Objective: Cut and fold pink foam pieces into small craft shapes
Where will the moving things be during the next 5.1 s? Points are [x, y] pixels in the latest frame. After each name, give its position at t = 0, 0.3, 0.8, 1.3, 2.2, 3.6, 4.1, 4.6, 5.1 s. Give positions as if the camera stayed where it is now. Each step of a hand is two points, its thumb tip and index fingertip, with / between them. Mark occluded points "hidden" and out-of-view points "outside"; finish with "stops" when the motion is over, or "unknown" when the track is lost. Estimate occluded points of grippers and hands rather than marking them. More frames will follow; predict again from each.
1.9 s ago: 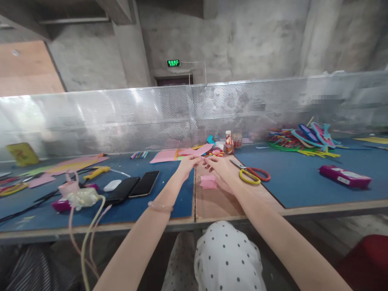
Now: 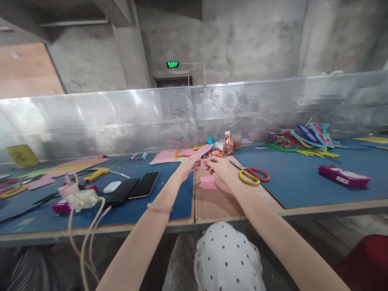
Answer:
left hand: [202, 157]/[203, 161] [204, 161]/[204, 163] [203, 160]/[202, 161] [205, 162]/[205, 164] [202, 161]/[199, 161] [204, 165]/[200, 164] stops
right hand: [206, 162]/[206, 165] [208, 162]/[207, 164] [206, 159]/[206, 164] [207, 160]/[210, 165] [205, 161]/[203, 156] [206, 163]/[204, 163] [206, 160]/[205, 161] stops

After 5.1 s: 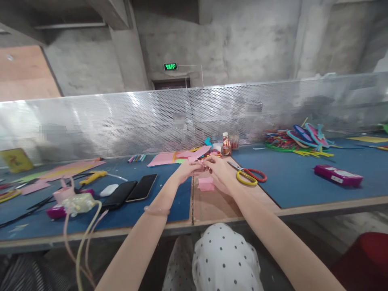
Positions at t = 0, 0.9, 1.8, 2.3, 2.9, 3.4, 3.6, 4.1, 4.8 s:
right hand: [204, 161]/[204, 162] [204, 161]/[202, 161] [203, 162]/[200, 162] [202, 162]/[201, 163] [200, 163]/[200, 168] [201, 164]/[200, 168] [200, 164]/[200, 168] [200, 165]/[200, 169] [206, 161]/[205, 165]

